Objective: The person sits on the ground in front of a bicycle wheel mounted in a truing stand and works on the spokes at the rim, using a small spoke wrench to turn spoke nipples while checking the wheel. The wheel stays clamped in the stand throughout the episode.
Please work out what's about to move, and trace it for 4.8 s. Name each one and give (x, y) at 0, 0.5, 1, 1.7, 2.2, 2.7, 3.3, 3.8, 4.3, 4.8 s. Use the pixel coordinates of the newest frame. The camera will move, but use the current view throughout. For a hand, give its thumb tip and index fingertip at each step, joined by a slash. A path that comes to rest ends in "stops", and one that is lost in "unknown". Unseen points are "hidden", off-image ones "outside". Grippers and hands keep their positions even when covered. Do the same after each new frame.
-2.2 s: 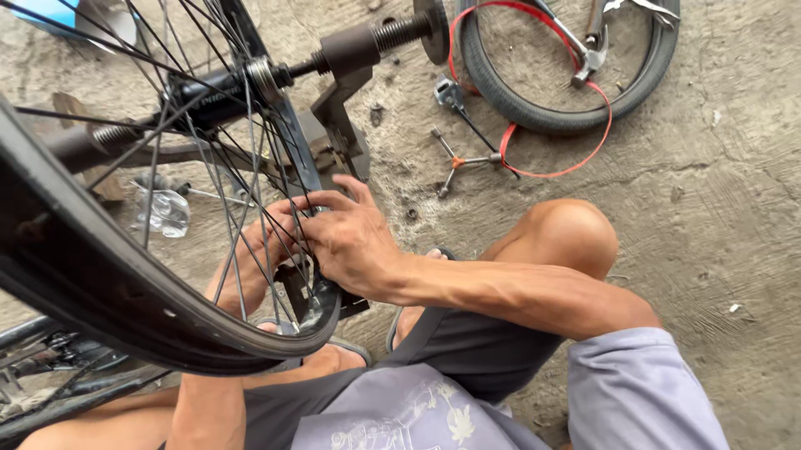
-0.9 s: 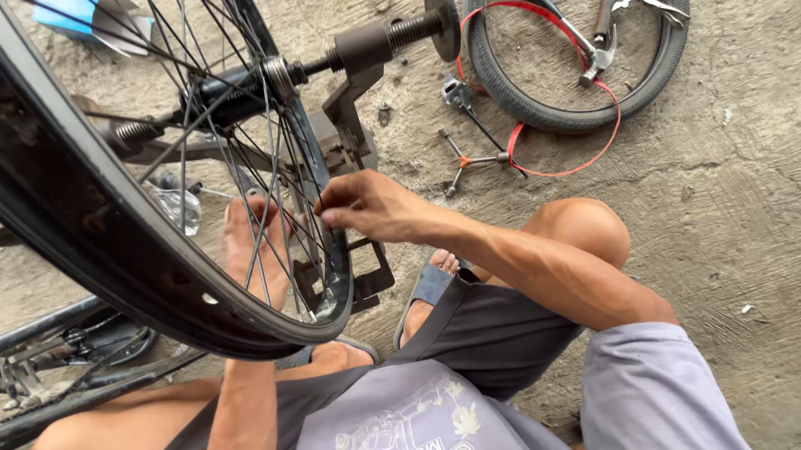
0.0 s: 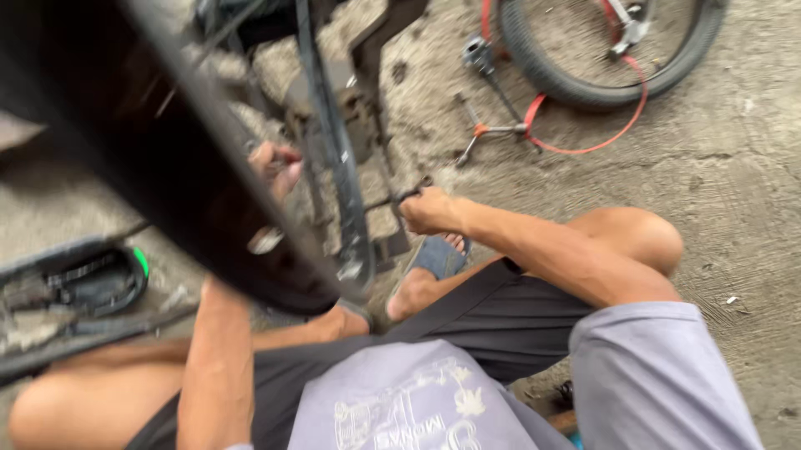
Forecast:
small round silver spoke wrench: hidden hidden (430, 104) (367, 187) (355, 205) (343, 208) stops
black spoked bicycle wheel: (250, 15) (250, 15) (250, 15) (265, 21) outside (260, 1) (257, 14) stops
left hand: (299, 168)/(296, 147) (273, 184)/(270, 170) (319, 135)/(323, 146) (334, 193)/(327, 198) (344, 199)/(344, 205) (334, 198)/(338, 192) (321, 213)/(326, 208) (326, 214)/(321, 215) (326, 210)/(321, 211) (319, 207)/(319, 207)
right hand: (384, 218)/(391, 213) (347, 249)/(344, 237) (432, 94)/(445, 93) (375, 181)/(366, 175) (371, 200)/(357, 189) (357, 213)/(347, 190) (352, 207)/(341, 187) (358, 191)/(343, 182) (358, 180)/(342, 177) (353, 185)/(340, 180)

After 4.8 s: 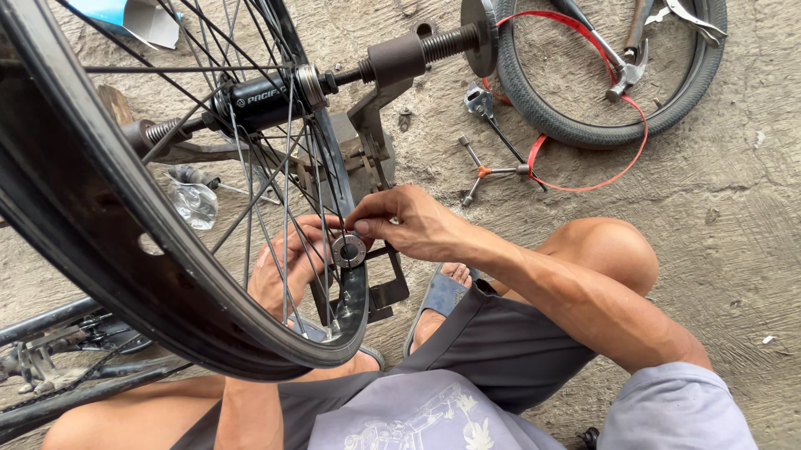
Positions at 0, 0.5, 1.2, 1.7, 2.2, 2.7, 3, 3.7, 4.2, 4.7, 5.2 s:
small round silver spoke wrench: (348, 251) (347, 252) (342, 251) (339, 248) (341, 245) (341, 248) (339, 248) (341, 246) (338, 247) (344, 242) (335, 237)
left hand: (327, 250)/(328, 250) (340, 265)/(341, 249) (337, 257)/(337, 251) (333, 247)/(334, 226) (334, 252)/(334, 237) (335, 254)/(332, 249) (325, 244)/(330, 245) (341, 247)/(325, 222) (336, 248)/(329, 220) (337, 237)/(323, 212) (344, 249)/(324, 237)
right hand: (357, 231)/(346, 225) (354, 245)/(353, 234) (365, 260)/(361, 244) (354, 250)/(352, 227) (356, 250)/(355, 223) (361, 248)/(352, 232) (363, 248)/(348, 230) (366, 250)/(347, 230) (367, 247)/(347, 229) (361, 251)/(345, 230) (355, 239)/(344, 228)

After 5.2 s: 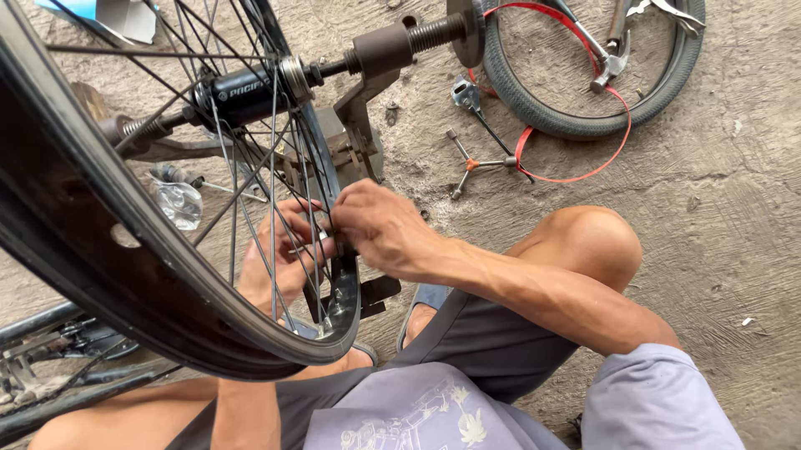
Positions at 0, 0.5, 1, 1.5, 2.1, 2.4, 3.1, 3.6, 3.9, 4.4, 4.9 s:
left hand: (333, 245)/(313, 234) (328, 257)/(315, 214) (323, 257)/(322, 248) (325, 242)/(308, 250) (338, 230)/(310, 244) (310, 219)/(321, 218) (315, 242)/(321, 233) (324, 255)/(320, 243) (328, 232)/(323, 225) (336, 256)/(331, 247) (333, 262)/(329, 251)
right hand: (345, 234)/(333, 224) (339, 242)/(325, 233) (346, 234)/(337, 232) (348, 251)/(346, 233) (358, 250)/(340, 224) (343, 253)/(338, 232) (347, 253)/(344, 226) (352, 233)/(344, 226) (355, 244)/(334, 226) (348, 231)/(337, 223) (349, 242)/(339, 224)

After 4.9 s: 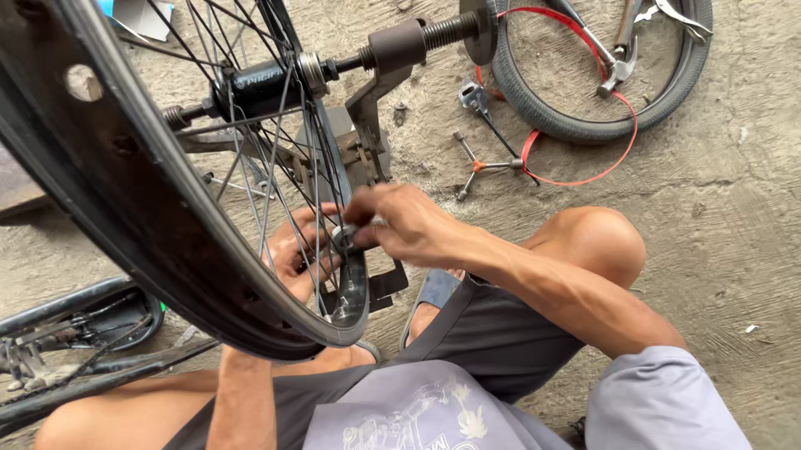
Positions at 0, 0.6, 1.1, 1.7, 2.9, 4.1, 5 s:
small round silver spoke wrench: (342, 239) (361, 195) (333, 250) (336, 247) (332, 245) stops
left hand: (340, 260)/(336, 249) (320, 219)/(330, 226) (314, 239)/(323, 219) (314, 241)/(331, 221) (334, 251)/(318, 228) (331, 252)/(316, 193) (330, 254)/(314, 207)
right hand: (356, 240)/(347, 221) (372, 200)/(367, 184) (348, 260)/(341, 231) (364, 248)/(344, 228) (363, 252)/(339, 227) (351, 243)/(337, 231) (355, 250)/(331, 236)

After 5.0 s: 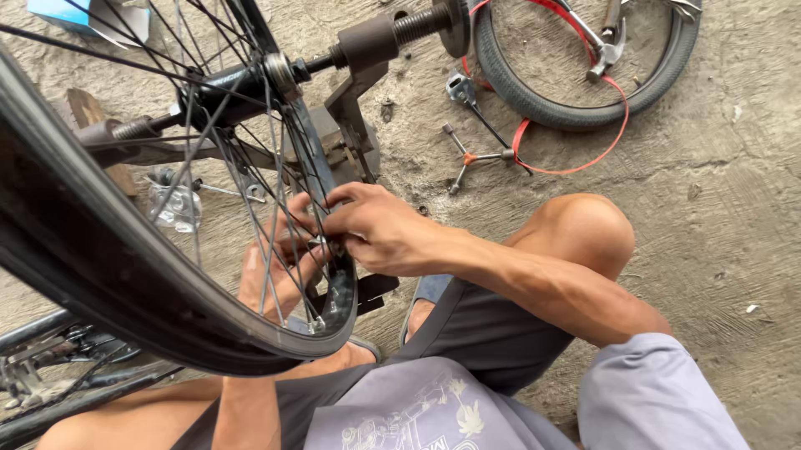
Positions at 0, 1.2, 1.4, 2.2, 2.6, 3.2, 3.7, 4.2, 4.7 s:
small round silver spoke wrench: (320, 244) (340, 252) (322, 251) (321, 244) (336, 243) (353, 219) (338, 243) stops
left hand: (322, 255)/(304, 208) (322, 238)/(320, 222) (299, 230)/(312, 202) (310, 244)/(314, 207) (334, 257)/(322, 206) (312, 227)/(321, 219) (333, 246)/(316, 225) (316, 221)/(321, 225) (327, 223)/(317, 231)
right hand: (346, 249)/(321, 237) (358, 260)/(349, 239) (338, 259)/(328, 233) (343, 251)/(341, 232) (356, 242)/(333, 231) (372, 232)/(361, 202) (355, 243)/(332, 223) (352, 234)/(329, 220) (347, 242)/(332, 219)

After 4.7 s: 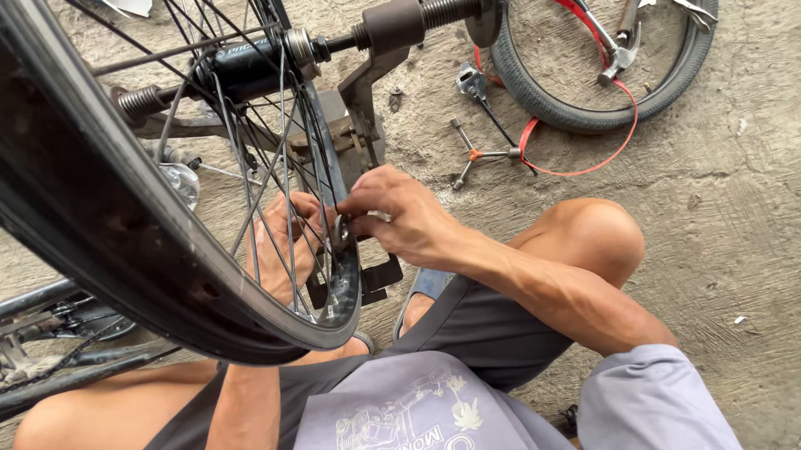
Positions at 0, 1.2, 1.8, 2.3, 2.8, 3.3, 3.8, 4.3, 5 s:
left hand: (329, 211)/(319, 219) (314, 209)/(322, 199) (329, 240)/(317, 209) (336, 236)/(315, 203) (327, 225)/(316, 206) (350, 229)/(324, 212) (343, 229)/(322, 215) (331, 244)/(328, 241) (351, 235)/(320, 206)
right hand: (350, 232)/(336, 207) (353, 224)/(337, 212) (353, 243)/(355, 215) (353, 245)/(351, 219) (349, 247)/(348, 213) (355, 227)/(336, 208) (358, 242)/(341, 212) (357, 231)/(355, 212) (360, 244)/(339, 219)

